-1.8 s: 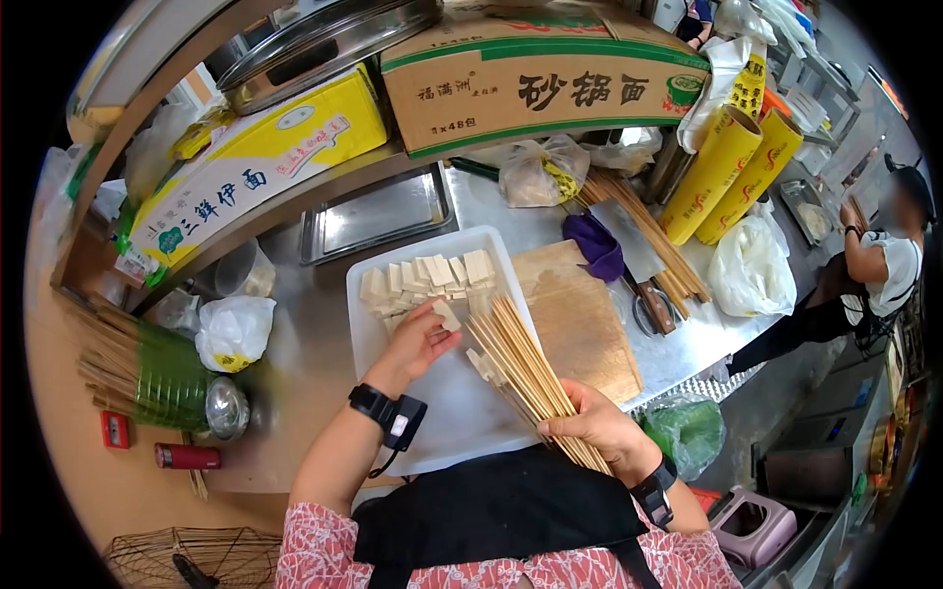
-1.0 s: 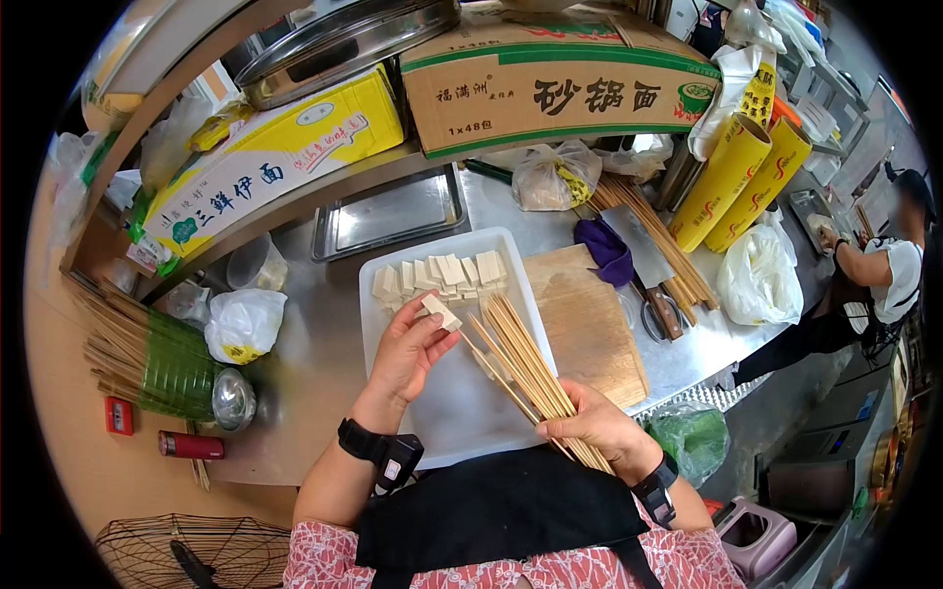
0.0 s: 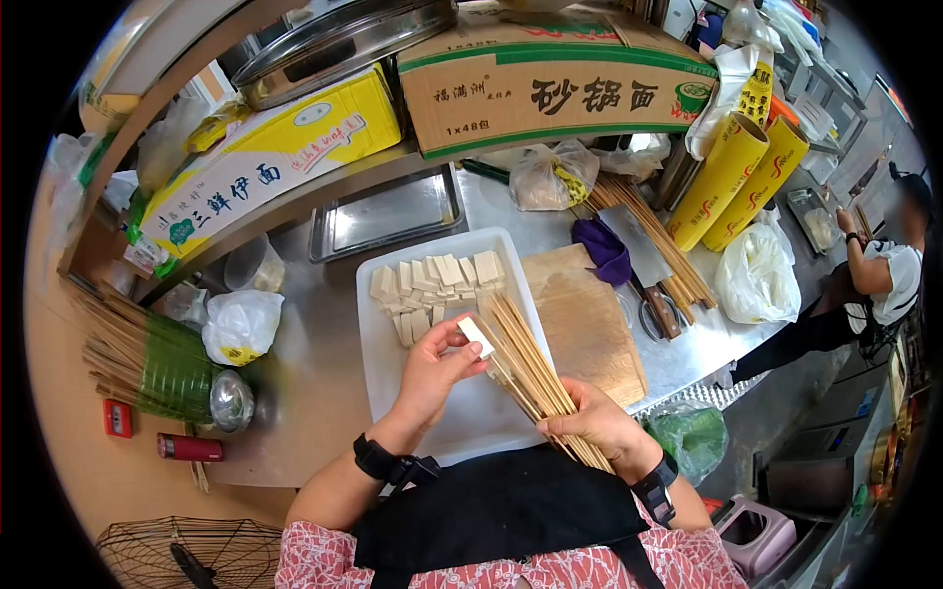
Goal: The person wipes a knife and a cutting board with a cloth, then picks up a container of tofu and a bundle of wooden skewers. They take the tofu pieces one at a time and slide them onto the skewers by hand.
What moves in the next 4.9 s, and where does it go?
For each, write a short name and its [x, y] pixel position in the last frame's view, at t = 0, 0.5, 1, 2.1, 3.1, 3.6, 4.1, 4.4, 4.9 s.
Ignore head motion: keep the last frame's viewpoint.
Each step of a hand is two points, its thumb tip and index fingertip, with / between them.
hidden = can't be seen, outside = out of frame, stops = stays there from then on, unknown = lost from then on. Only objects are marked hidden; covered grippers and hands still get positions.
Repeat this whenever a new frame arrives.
bundle of wooden skewers: [542, 383] [558, 371] [559, 374] [558, 378] [541, 389] stops
white tofu piece: [476, 337] [493, 332] [491, 335] [491, 335] [470, 356] stops
white tofu piece: hidden hidden hidden [466, 309] [440, 317] [438, 313] [436, 312] [437, 311] [450, 319]
left hand: [477, 342]/[475, 317] [490, 314]/[482, 320] [492, 328]/[480, 322] [464, 322]/[466, 310] [426, 306]/[433, 299] [427, 308]/[433, 295] [431, 304]/[430, 288] [432, 304]/[429, 288] [439, 305]/[442, 293]
right hand: [540, 425]/[532, 396] [559, 414]/[555, 395] [558, 418]/[547, 388] [555, 415]/[551, 388] [537, 440]/[532, 401] stops

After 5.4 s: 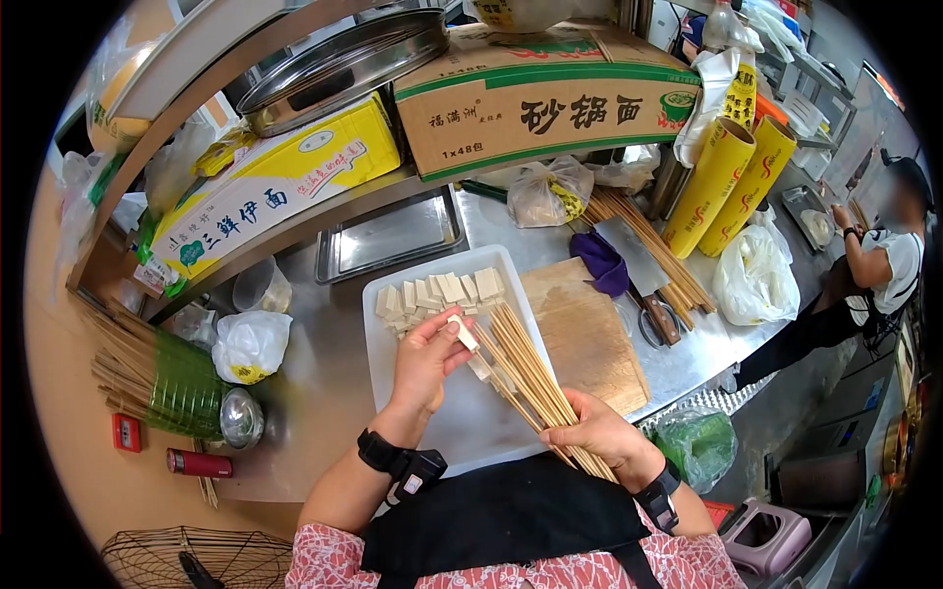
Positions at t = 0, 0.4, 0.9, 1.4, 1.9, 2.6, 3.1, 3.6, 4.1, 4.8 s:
bundle of wooden skewers: [541, 390] [543, 391] [560, 388] [558, 387] [536, 393] [538, 393] [540, 389] [544, 388] [557, 389] [554, 390]
white tofu piece: [463, 333] [481, 343] [496, 347] [496, 348] [475, 362] [478, 362] [480, 357] hidden hidden hidden
white tofu piece: hidden hidden hidden hidden [432, 332] [437, 325] [448, 328] [471, 344] [483, 355] [475, 363]
left hand: [453, 322]/[459, 310] [472, 332]/[477, 322] [493, 347]/[489, 341] [489, 351]/[485, 343] [426, 330]/[429, 316] [432, 321]/[436, 310] [446, 327]/[444, 309] [470, 343]/[466, 324] [488, 359]/[486, 340] [440, 343]/[436, 332]
right hand: [541, 437]/[534, 407] [544, 435]/[537, 407] [559, 428]/[556, 408] [556, 427]/[550, 399] [538, 436]/[531, 404] [540, 442]/[532, 406] [540, 437]/[535, 404] [543, 435]/[535, 403] [555, 424]/[548, 396] [550, 427]/[541, 399]

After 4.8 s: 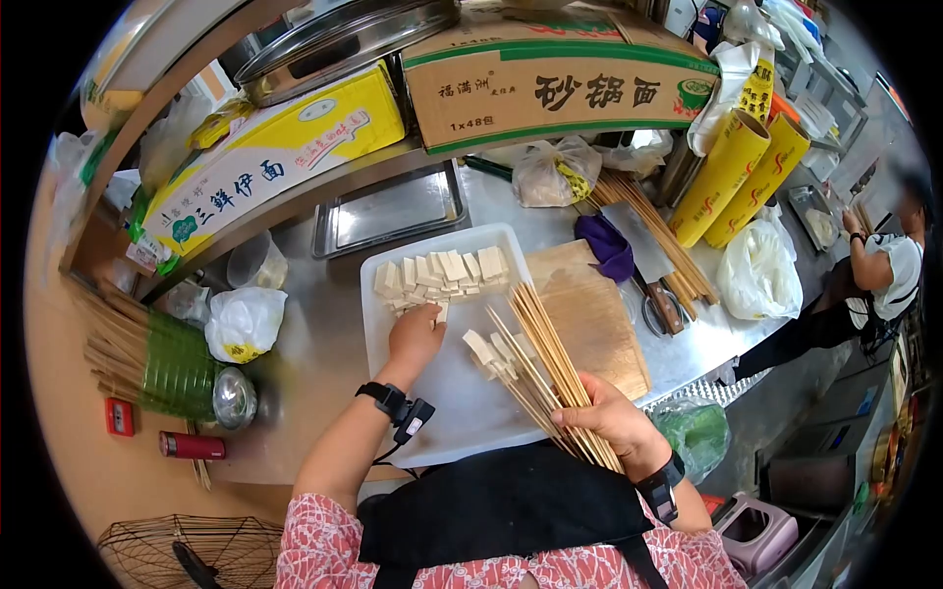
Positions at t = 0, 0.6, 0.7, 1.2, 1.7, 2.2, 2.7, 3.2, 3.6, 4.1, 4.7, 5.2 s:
white tofu piece: hidden hidden hidden [442, 309] [450, 305] [454, 305] [478, 324] [489, 346] [489, 351] [494, 349] hidden hidden
left hand: [440, 323]/[436, 311] [449, 325]/[448, 305] [444, 324]/[443, 306] [431, 301]/[437, 291] [438, 296]/[442, 287] [448, 301]/[448, 287] [476, 322]/[472, 306] [481, 335]/[477, 326] [430, 332]/[421, 307] [423, 329]/[425, 302] [411, 315]/[423, 303] [416, 297]/[424, 291]

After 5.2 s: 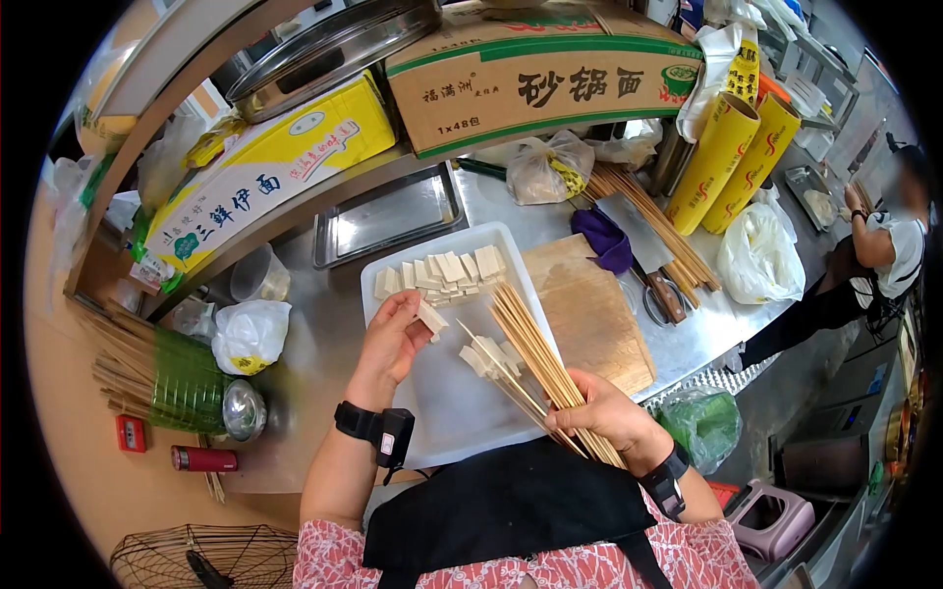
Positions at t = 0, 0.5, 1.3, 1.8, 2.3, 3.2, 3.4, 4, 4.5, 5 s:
white tofu piece: [429, 315] [440, 313] [442, 308] [451, 310] [475, 333] hidden hidden hidden hidden hidden
white tofu piece: hidden hidden hidden hidden hidden hidden hidden [436, 301] [446, 303] [467, 318]
left hand: [414, 298]/[422, 293] [424, 299]/[432, 294] [431, 296]/[430, 291] [441, 301]/[442, 294] [469, 324]/[470, 318] [440, 333]/[443, 333] [447, 328]/[447, 325] [419, 291]/[428, 281] [435, 296]/[442, 282] [463, 318]/[463, 296]

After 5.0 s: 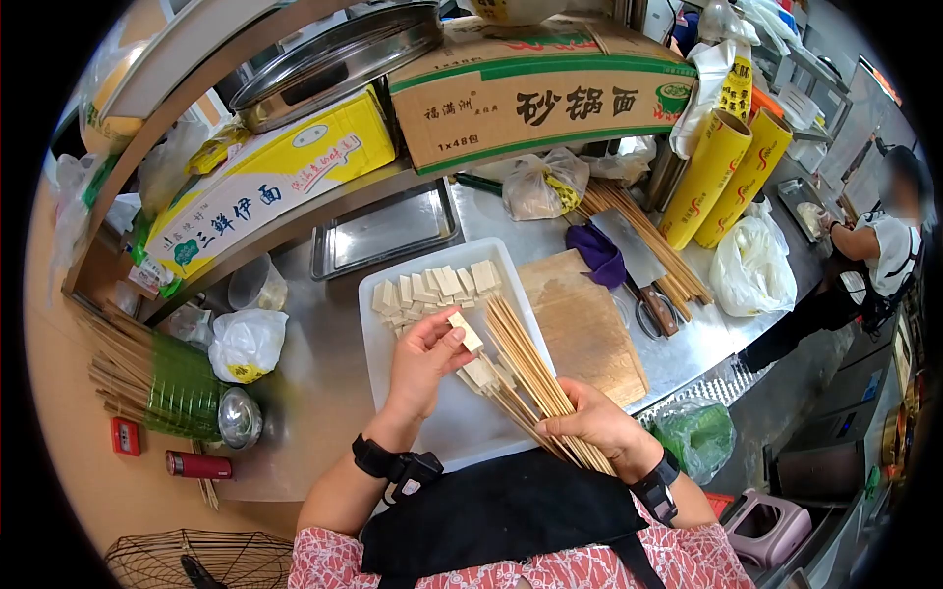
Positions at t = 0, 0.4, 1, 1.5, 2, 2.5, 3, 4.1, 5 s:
white tofu piece: [464, 331] [478, 337] [483, 332] [475, 340] [475, 345] [475, 349] [483, 349] hidden hidden
white tofu piece: hidden hidden hidden [432, 318] [442, 316] [447, 319] [463, 325] [491, 348] hidden
left hand: [461, 331]/[461, 310] [450, 329]/[448, 314] [436, 354]/[439, 352] [428, 313]/[428, 306] [434, 312]/[436, 299] [446, 321]/[439, 300] [457, 324]/[453, 301] [490, 347]/[486, 331] [500, 387]/[512, 374]
right hand: [538, 428]/[528, 395] [541, 420]/[533, 392] [554, 415]/[538, 387] [542, 419]/[528, 388] [539, 425]/[528, 395] [536, 425]/[527, 394] [540, 426]/[530, 394] [547, 409]/[540, 386] [544, 408]/[535, 397]

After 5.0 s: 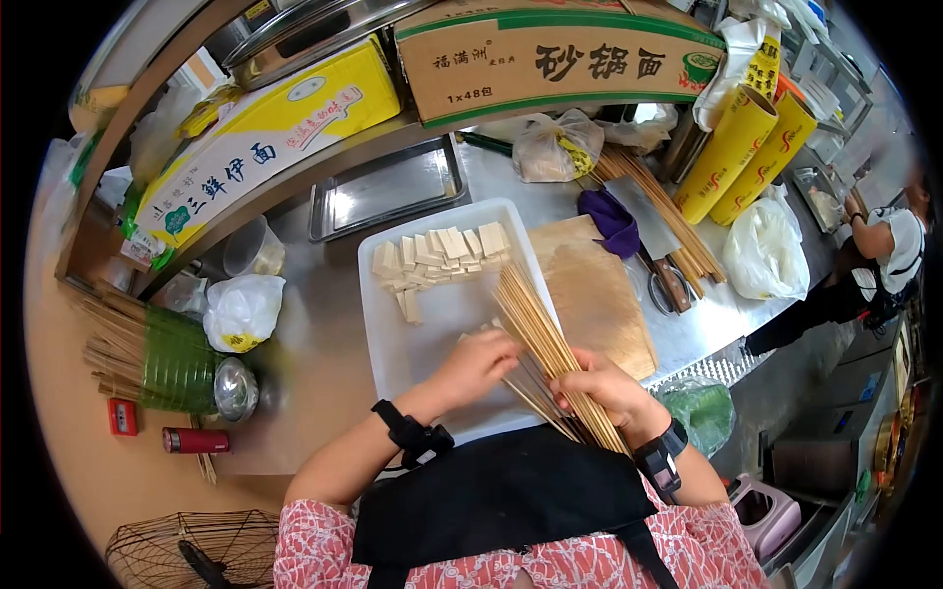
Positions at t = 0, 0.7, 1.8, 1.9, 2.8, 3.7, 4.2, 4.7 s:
white tofu piece: [411, 305] [427, 302] [432, 310] [431, 306] [467, 340] [442, 313] [435, 298] [439, 291]
left hand: [508, 359]/[521, 345] [424, 316]/[415, 293] [439, 317]/[435, 310] [434, 297]/[435, 292] [468, 311]/[471, 313] [433, 309]/[444, 308] [431, 299]/[425, 284] [436, 289]/[430, 272]
right hand: [556, 384]/[546, 372] [555, 385]/[547, 372] [544, 395]/[535, 372] stops

